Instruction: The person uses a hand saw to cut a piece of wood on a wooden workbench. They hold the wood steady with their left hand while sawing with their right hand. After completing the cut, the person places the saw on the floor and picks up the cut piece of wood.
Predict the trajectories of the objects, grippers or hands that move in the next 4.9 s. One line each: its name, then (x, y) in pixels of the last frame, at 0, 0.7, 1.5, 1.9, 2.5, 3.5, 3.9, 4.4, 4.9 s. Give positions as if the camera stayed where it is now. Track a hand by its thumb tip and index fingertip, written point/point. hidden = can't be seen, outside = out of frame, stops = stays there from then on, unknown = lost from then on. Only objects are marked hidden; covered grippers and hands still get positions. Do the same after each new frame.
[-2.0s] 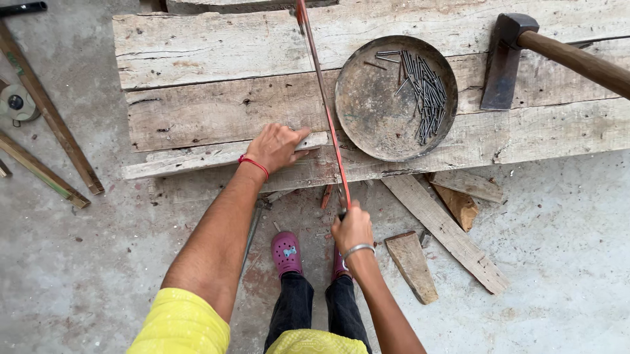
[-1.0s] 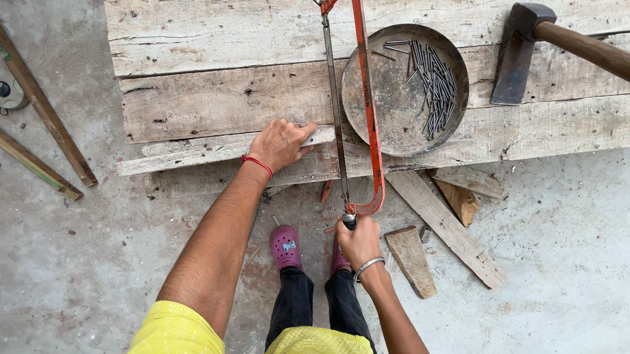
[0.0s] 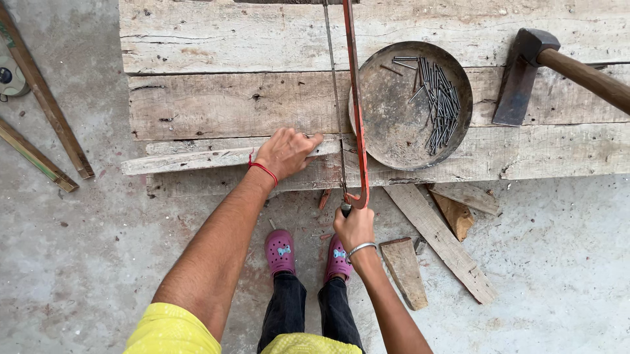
orange hacksaw: (351, 108) (346, 109) (352, 119) (344, 141) (405, 138) (399, 221) (395, 251) outside outside
short pale wooden plank: (230, 156) (231, 158) (234, 158) (230, 159) (243, 180) (259, 178) (270, 187) stops
left hand: (310, 158)/(316, 136) (310, 158)/(316, 137) (315, 158)/(314, 138) (308, 154)/(309, 139) (310, 179)/(318, 163) (310, 219)/(308, 181) (306, 269)/(267, 233) outside/(224, 304) outside
right hand: (343, 210)/(347, 206) (347, 214)/(351, 203) (347, 220)/(352, 212) (345, 234)/(347, 233) (375, 243)/(383, 251) (397, 324)/(407, 327) outside outside outside

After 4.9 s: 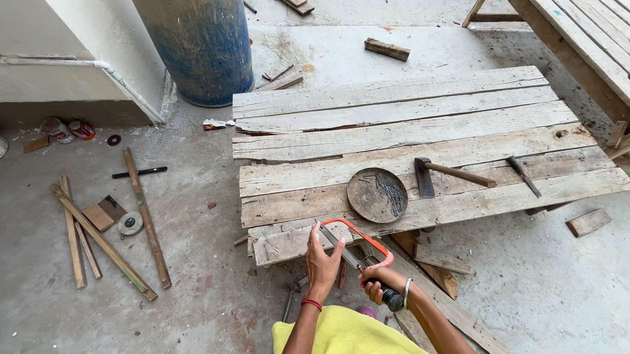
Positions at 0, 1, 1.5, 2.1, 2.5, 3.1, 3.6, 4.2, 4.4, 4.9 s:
orange hacksaw: (360, 249) (338, 240) (327, 250) (324, 253) (325, 254) (323, 243) (322, 251) (339, 261) (351, 261) (348, 261)
left hand: (342, 240)/(316, 222) (293, 275)/(268, 251) (287, 267)/(281, 248) (271, 246)/(280, 232) (284, 242)/(277, 231) (307, 246)/(289, 228) (321, 251)/(315, 240) (322, 256)/(304, 247) (318, 263)/(300, 254) (322, 272)/(298, 257)
right hand: (360, 276)/(367, 282) (344, 240)/(342, 248) (330, 236)/(335, 239) (335, 228)/(334, 234) (333, 229)/(333, 234) (332, 228)/(331, 233) (321, 248)/(325, 252) (342, 290)/(352, 294) (369, 298)/(380, 304) (383, 301)/(392, 295)

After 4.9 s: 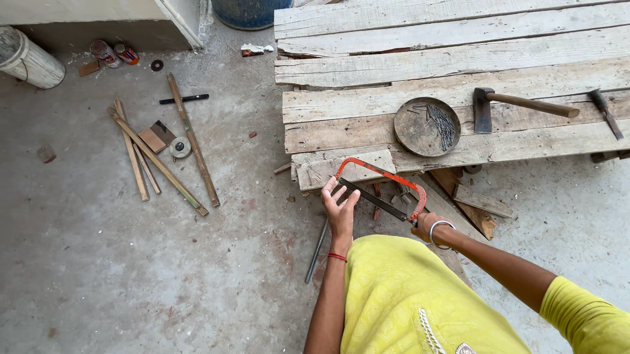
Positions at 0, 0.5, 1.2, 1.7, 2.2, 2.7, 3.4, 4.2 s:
orange hacksaw: (381, 191) (388, 186) (420, 205) (485, 241) (437, 217) (388, 203) (387, 213) (368, 186)
left hand: (357, 192)/(334, 178) (354, 184)/(331, 170) (366, 181)/(343, 167) (384, 213)/(358, 198) (395, 224)/(378, 208) (373, 226)/(361, 217) (347, 204)/(356, 202) (302, 206)/(303, 210)
right hand: (413, 230)/(422, 227) (420, 224)/(428, 220) (442, 244)/(456, 249) (467, 261)/(482, 275) (435, 254)/(446, 265) (394, 243)/(401, 243) (397, 259)/(402, 259) (404, 211)/(416, 202)

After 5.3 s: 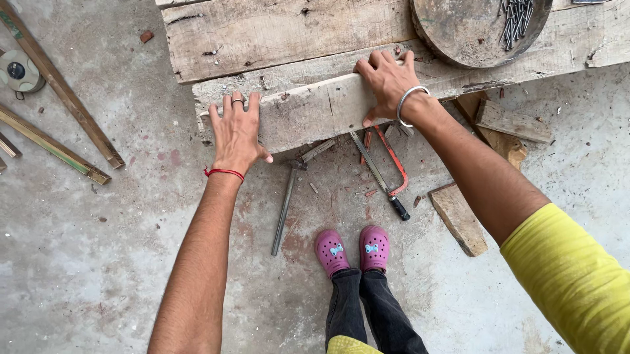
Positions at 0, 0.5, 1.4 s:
short pale wooden plank: (307, 113) (338, 189) (328, 210)
left hand: (271, 161)/(254, 96) (286, 201)/(289, 196) (290, 208)/(295, 199)
right hand: (368, 130)/(359, 69) (393, 174)/(389, 170) (365, 207)/(360, 195)

